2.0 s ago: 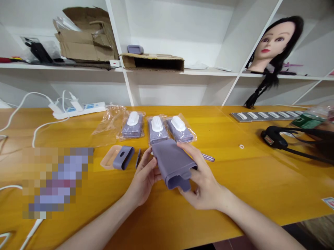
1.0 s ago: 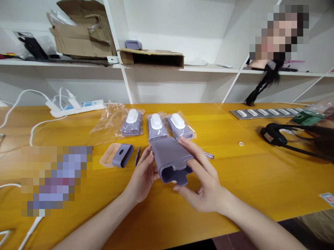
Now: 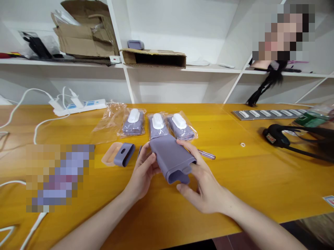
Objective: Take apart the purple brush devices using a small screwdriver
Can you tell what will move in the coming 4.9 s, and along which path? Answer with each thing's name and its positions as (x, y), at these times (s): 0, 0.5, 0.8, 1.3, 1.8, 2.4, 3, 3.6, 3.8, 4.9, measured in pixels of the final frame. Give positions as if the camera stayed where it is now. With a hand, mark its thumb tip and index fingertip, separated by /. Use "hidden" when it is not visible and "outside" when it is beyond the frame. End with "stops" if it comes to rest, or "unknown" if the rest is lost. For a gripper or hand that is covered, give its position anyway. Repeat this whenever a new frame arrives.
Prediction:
hollow purple brush housing: (171, 158) (171, 157) (173, 148) (171, 150) (176, 162) (178, 161) (183, 152) (169, 161) (174, 157) (174, 169)
left hand: (157, 153)/(156, 144) (157, 151)/(155, 144) (147, 144)/(155, 139) (153, 152)/(154, 156) (153, 149)/(156, 149) (160, 161)/(156, 168) (143, 145)/(150, 142) (139, 147)/(141, 143) (144, 153)/(142, 143) (165, 166)/(164, 152)
right hand: (181, 185)/(178, 179) (179, 184)/(175, 176) (189, 153)/(179, 155) (191, 144)/(179, 149) (189, 161)/(182, 149) (190, 169)/(184, 168) (199, 159)/(187, 146) (180, 178)/(178, 144) (189, 172)/(179, 146) (195, 179)/(178, 154)

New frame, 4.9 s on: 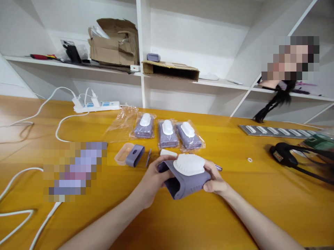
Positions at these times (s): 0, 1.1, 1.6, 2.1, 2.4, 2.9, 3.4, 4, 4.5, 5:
hollow purple brush housing: (187, 175) (172, 176) (174, 178) (185, 170) (177, 187) (141, 184) (122, 174) stops
purple brush with white roller: (189, 135) (189, 135) (189, 135) (189, 135) (189, 135) (189, 135) (188, 135) (190, 133) (208, 125) (185, 162)
clear plastic bag: (193, 137) (193, 137) (193, 137) (193, 137) (193, 137) (193, 137) (188, 137) (190, 135) (209, 128) (194, 165)
translucent plastic cap: hidden hidden hidden hidden hidden hidden hidden hidden (185, 118) (161, 166)
left hand: (178, 171)/(176, 158) (175, 179)/(178, 164) (173, 178)/(176, 162) (167, 165)/(171, 156) (147, 149)/(152, 140) (184, 213)/(208, 208) (186, 205)/(196, 202) (192, 207)/(197, 209) (173, 164)/(193, 166) (169, 162)/(173, 160)
right hand: (204, 188)/(188, 161) (191, 207)/(179, 166) (191, 207)/(179, 166) (201, 187)/(191, 154) (186, 202)/(178, 173) (149, 190)/(147, 168) (187, 143)/(191, 133) (189, 143)/(198, 131) (227, 137)/(217, 124) (236, 159)/(207, 133)

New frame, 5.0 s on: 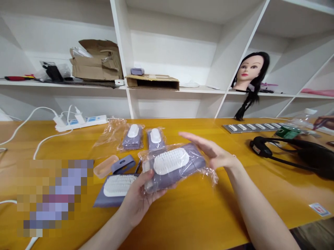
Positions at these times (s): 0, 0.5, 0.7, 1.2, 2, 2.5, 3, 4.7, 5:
purple brush with white roller: (173, 167) (167, 158) (164, 156) (158, 155) (166, 163) (184, 150) (192, 143) (189, 148) (185, 152)
clear plastic bag: (180, 168) (176, 157) (177, 154) (178, 156) (178, 164) (161, 158) (89, 138) (98, 131) (100, 133)
translucent plastic cap: (148, 175) (141, 169) (139, 166) (131, 163) (143, 166) (161, 152) (172, 144) (168, 151) (164, 157)
left hand: (155, 169)/(160, 167) (148, 166)/(148, 155) (147, 162)/(147, 153) (139, 161)/(140, 158) (148, 166)/(149, 153) (132, 151)/(137, 143) (81, 144)/(79, 141) (102, 138)/(103, 136) (111, 123)/(113, 120)
right hand: (209, 157)/(186, 137) (206, 141)/(206, 145) (216, 142)/(214, 143) (218, 144)/(209, 150) (187, 158)/(178, 149) (204, 147)/(203, 149) (209, 140)/(211, 144) (206, 142)/(206, 147) (202, 145)/(201, 149)

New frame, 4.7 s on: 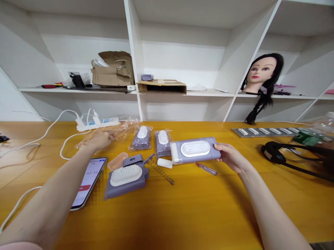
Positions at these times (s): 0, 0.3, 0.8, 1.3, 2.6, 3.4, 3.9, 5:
purple brush with white roller: (195, 151) (191, 154) (183, 162) (180, 175) (177, 175) (179, 177) (185, 174) (196, 151)
translucent plastic cap: (175, 153) (171, 157) (162, 167) (158, 175) (154, 174) (155, 174) (160, 175) (181, 173)
left hand: (115, 138)/(116, 136) (125, 125)/(126, 122) (163, 159)/(156, 148) (161, 165)/(163, 166) (157, 167)/(160, 167) (156, 169)/(159, 163) (154, 166)/(160, 166) (177, 182)/(180, 173)
right hand: (213, 145)/(212, 150) (208, 148)/(207, 152) (202, 154)/(197, 153) (193, 160)/(192, 162) (199, 172)/(194, 168) (198, 179)/(190, 162) (206, 174)/(199, 161) (208, 154)/(201, 145)

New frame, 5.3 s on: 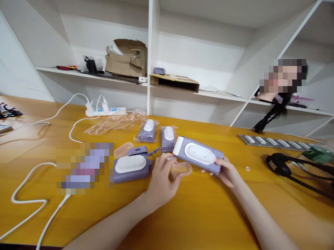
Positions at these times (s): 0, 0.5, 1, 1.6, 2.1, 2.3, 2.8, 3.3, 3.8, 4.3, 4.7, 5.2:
purple brush with white roller: (198, 155) (187, 171) (185, 171) (188, 168) (185, 172) (183, 172) (186, 173) (189, 162) (176, 181) (179, 194) (179, 195) (179, 189)
left hand: (177, 174)/(179, 164) (175, 167)/(171, 154) (170, 163)/(168, 154) (169, 160)/(168, 148) (162, 157)/(166, 158) (159, 151)/(169, 156) (166, 165)/(170, 160) (167, 165)/(171, 150) (165, 157)/(180, 165) (174, 168)/(186, 173) (173, 170)/(183, 177) (171, 164)/(184, 169)
right hand: (212, 159)/(204, 150) (204, 173)/(197, 163) (200, 171)/(192, 161) (204, 167)/(199, 154) (203, 170)/(198, 156) (201, 172)/(199, 157) (201, 182)/(200, 158) (207, 161)/(204, 149) (184, 221)/(197, 157) (183, 216)/(190, 162) (182, 214)/(182, 170) (177, 212)/(186, 157)

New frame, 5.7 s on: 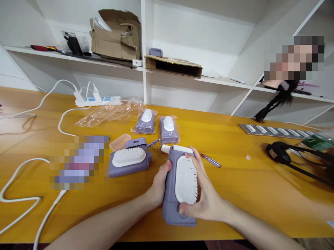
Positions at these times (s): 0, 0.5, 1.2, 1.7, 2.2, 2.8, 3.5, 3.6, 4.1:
purple brush with white roller: (181, 185) (182, 186) (182, 181) (177, 168) (172, 159) (178, 165) (185, 168) (183, 171) (180, 160)
left hand: (173, 158)/(185, 163) (172, 160)/(186, 162) (170, 154)/(183, 156) (164, 145)/(185, 154) (158, 142)/(172, 144) (164, 158)/(167, 147) (160, 140)/(164, 150) (159, 141)/(158, 154) (155, 143)/(166, 142)
right hand: (178, 209)/(188, 155) (180, 200)/(188, 155) (178, 208)/(188, 149) (201, 184)/(200, 144) (191, 190)/(186, 153) (181, 200)/(179, 185) (197, 181)/(195, 165) (196, 184)/(191, 160) (203, 182)/(194, 155)

